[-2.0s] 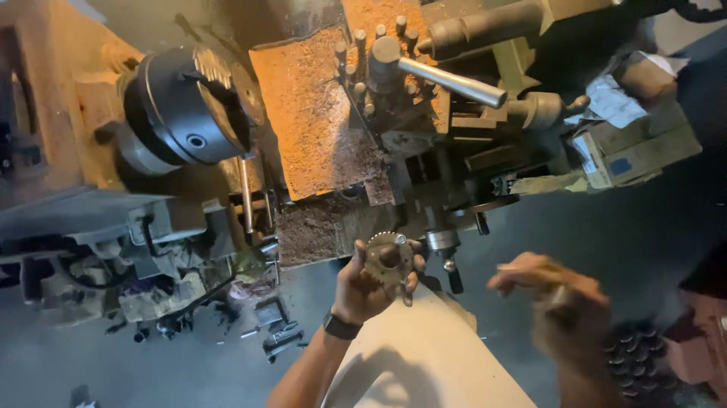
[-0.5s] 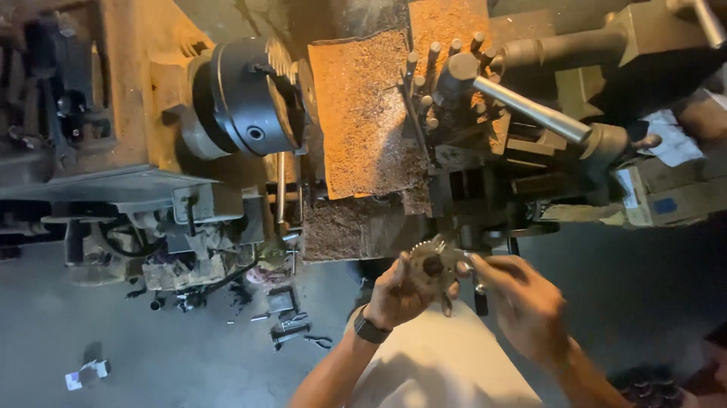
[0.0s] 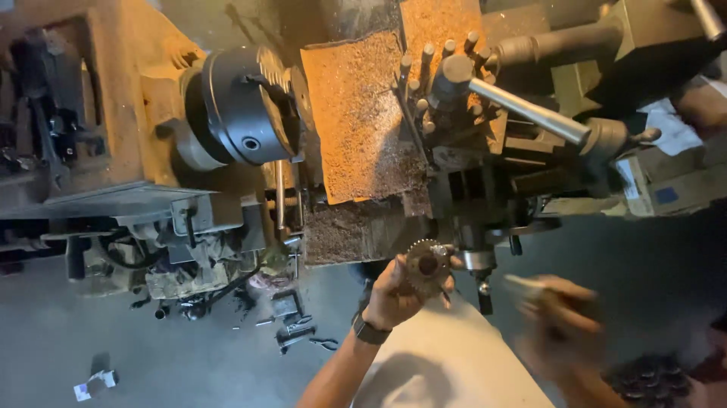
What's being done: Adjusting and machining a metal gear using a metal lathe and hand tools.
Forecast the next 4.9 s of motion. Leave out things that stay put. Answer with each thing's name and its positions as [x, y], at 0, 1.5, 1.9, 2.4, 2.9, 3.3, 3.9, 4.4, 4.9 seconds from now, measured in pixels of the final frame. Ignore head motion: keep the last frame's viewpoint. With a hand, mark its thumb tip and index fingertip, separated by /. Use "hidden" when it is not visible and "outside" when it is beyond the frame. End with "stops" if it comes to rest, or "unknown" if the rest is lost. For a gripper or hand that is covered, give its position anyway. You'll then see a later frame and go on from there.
small metal gear with bolt: [427, 265] [460, 278] [464, 281] [458, 270] [459, 276] [457, 279] [452, 274] [454, 282] [441, 279]
small steel wrench: [534, 294] [491, 271] [486, 280] [483, 256] [479, 266] [480, 279] [474, 268] [477, 283] [476, 257]
left hand: [393, 256]/[443, 245] [464, 313]/[461, 244] [469, 315]/[466, 247] [462, 304]/[465, 239] [467, 313]/[469, 242] [463, 310]/[461, 241] [459, 304]/[459, 237] [460, 315]/[461, 250] [416, 275]/[453, 260]
right hand: [508, 284]/[508, 271] [479, 265]/[487, 276] [477, 273]/[475, 264] [480, 255]/[474, 278] [476, 269]/[488, 288] [474, 270]/[474, 270] [466, 270]/[468, 283] [474, 274]/[470, 267] [478, 266]/[472, 261]

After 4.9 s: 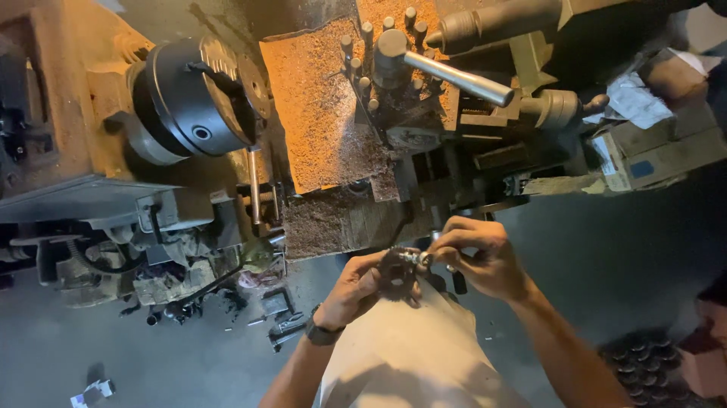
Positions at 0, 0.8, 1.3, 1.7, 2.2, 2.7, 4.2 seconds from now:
small steel wrench: [433, 248] [444, 245] [456, 256] [461, 254] [440, 273] [462, 264] [447, 278]
left hand: [368, 271]/[412, 253] [371, 270]/[417, 286] [393, 287]/[394, 231] [378, 282]/[412, 253] [392, 291]/[418, 254] [389, 287]/[414, 251] [397, 284]/[395, 230]
right hand: [434, 257]/[431, 252] [433, 275]/[431, 262] [455, 252]/[445, 257] [450, 253]/[441, 243] [423, 277]/[427, 279] [450, 261]/[447, 256] [445, 272]/[436, 284]

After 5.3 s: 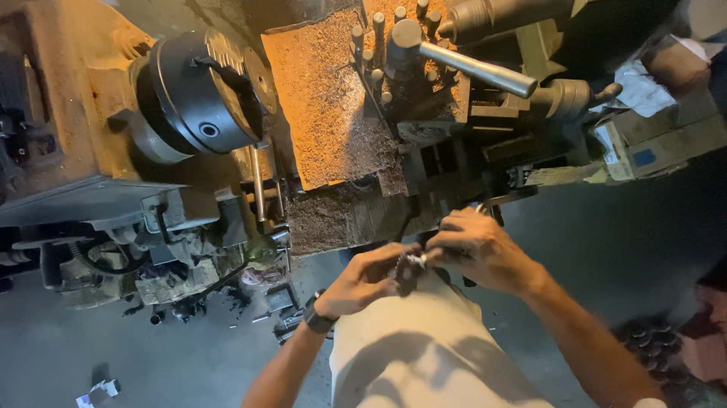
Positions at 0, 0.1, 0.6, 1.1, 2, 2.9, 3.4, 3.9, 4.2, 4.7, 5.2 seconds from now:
small metal gear with bolt: [408, 272] [406, 262] [409, 276] [404, 263] [406, 257] [406, 258] [403, 270] [410, 254] [414, 267] [413, 254] [413, 273]
small steel wrench: [457, 232] [433, 265] [458, 238] [458, 253] [434, 291] [432, 278] [455, 229] [442, 279] [467, 230] [440, 280] [454, 234]
left hand: [402, 293]/[422, 269] [405, 282]/[410, 232] [399, 287]/[421, 257] [402, 281]/[411, 238] [404, 282]/[407, 228] [405, 282]/[406, 230] [385, 266]/[419, 259] [407, 278]/[413, 226] [401, 273]/[421, 254] [413, 276]/[413, 227] [395, 273]/[426, 267]
right hand: [429, 261]/[429, 255] [428, 261]/[429, 262] [432, 262]/[433, 250] [440, 260]/[440, 262] [429, 255]/[427, 265] [421, 251]/[421, 252] [428, 261]/[434, 244] [439, 240]/[433, 256] [440, 256]/[445, 240] [438, 244]/[430, 261] [434, 264]/[435, 249]

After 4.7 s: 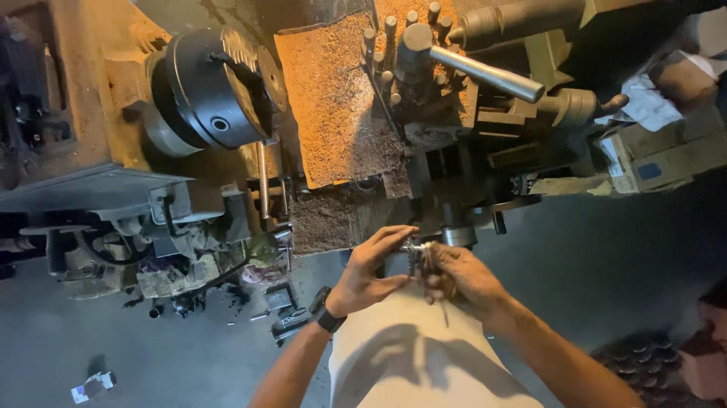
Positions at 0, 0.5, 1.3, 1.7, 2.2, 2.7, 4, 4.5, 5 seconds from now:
small metal gear with bolt: [411, 257] [411, 275] [417, 275] [416, 267] [416, 271] [384, 278] [317, 219] [323, 188] [298, 152]
small steel wrench: [437, 284] [453, 238] [448, 252] [439, 282] [454, 257] [411, 296] [337, 215] [338, 189] [316, 152]
round black lathe chuck: [218, 88] [218, 88] [218, 88] [218, 88] [218, 88] [218, 88] [210, 108] [203, 115] [197, 106]
left hand: [411, 279]/[413, 230] [394, 274]/[424, 270] [413, 300]/[423, 249] [418, 297]/[418, 239] [413, 296]/[421, 246] [380, 300]/[373, 248] [234, 96]/[211, 35] [231, 41]/[199, 6] [223, 109]/[197, 35]
right hand: [437, 248]/[428, 265] [432, 267]/[434, 253] [441, 269]/[442, 260] [431, 261]/[425, 278] [439, 258]/[436, 257] [410, 261]/[400, 281] [315, 235]/[313, 212] [314, 208]/[320, 182] [291, 172]/[301, 139]

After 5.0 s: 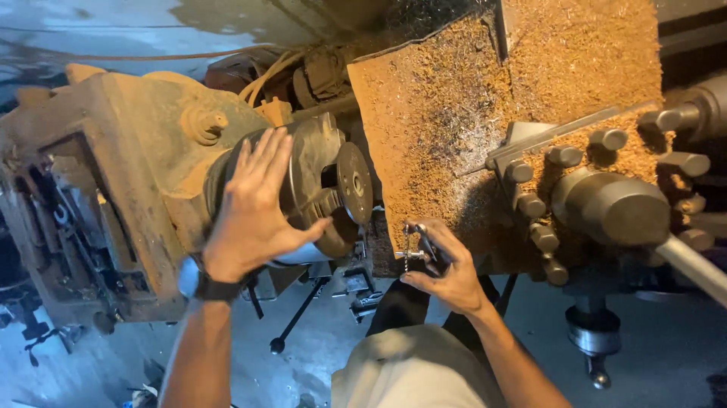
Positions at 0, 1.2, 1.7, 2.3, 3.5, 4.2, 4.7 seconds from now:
small metal gear with bolt: [408, 248] [368, 192] [359, 190] [366, 186] [360, 182] [354, 181] [350, 183]
small steel wrench: [429, 249] [390, 186] [384, 184] [380, 183] [391, 183] [399, 196] [395, 200]
left hand: [324, 220]/[286, 134] [322, 196]/[326, 167] [350, 201]/[349, 160] [354, 208]/[355, 178] [357, 196]/[361, 148] [352, 181]/[358, 156] [354, 177]/[355, 162]
right hand: [402, 279]/[410, 225] [369, 223]/[369, 164] [361, 220]/[360, 162] [363, 220]/[363, 158] [364, 208]/[362, 168] [371, 196]/[372, 182] [368, 197]/[373, 190]

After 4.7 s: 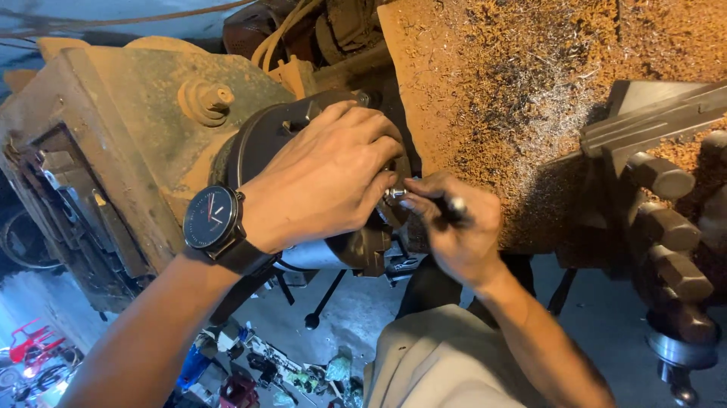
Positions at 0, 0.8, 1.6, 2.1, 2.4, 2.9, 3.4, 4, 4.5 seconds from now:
small metal gear with bolt: [386, 188] hidden hidden hidden hidden [400, 176] [404, 173] [407, 174] hidden
small steel wrench: [441, 204] [481, 226] [451, 194] [434, 177] [429, 192] [454, 177] [436, 168] [413, 221] [427, 107]
left hand: [391, 181]/[392, 161] [425, 163]/[422, 155] [105, 329]/[94, 327] [399, 200]/[387, 150] [404, 194]/[387, 151] [402, 216]/[383, 141] [402, 212]/[390, 150] [404, 208]/[399, 147] [402, 216]/[400, 148]
right hand: [407, 199]/[413, 190] [438, 205]/[441, 192] [453, 169]/[454, 152] [419, 175]/[416, 170] [417, 181]/[417, 178] [447, 174]/[438, 152] [423, 175]/[418, 155] [409, 270]/[403, 244] [420, 69]/[417, 85]

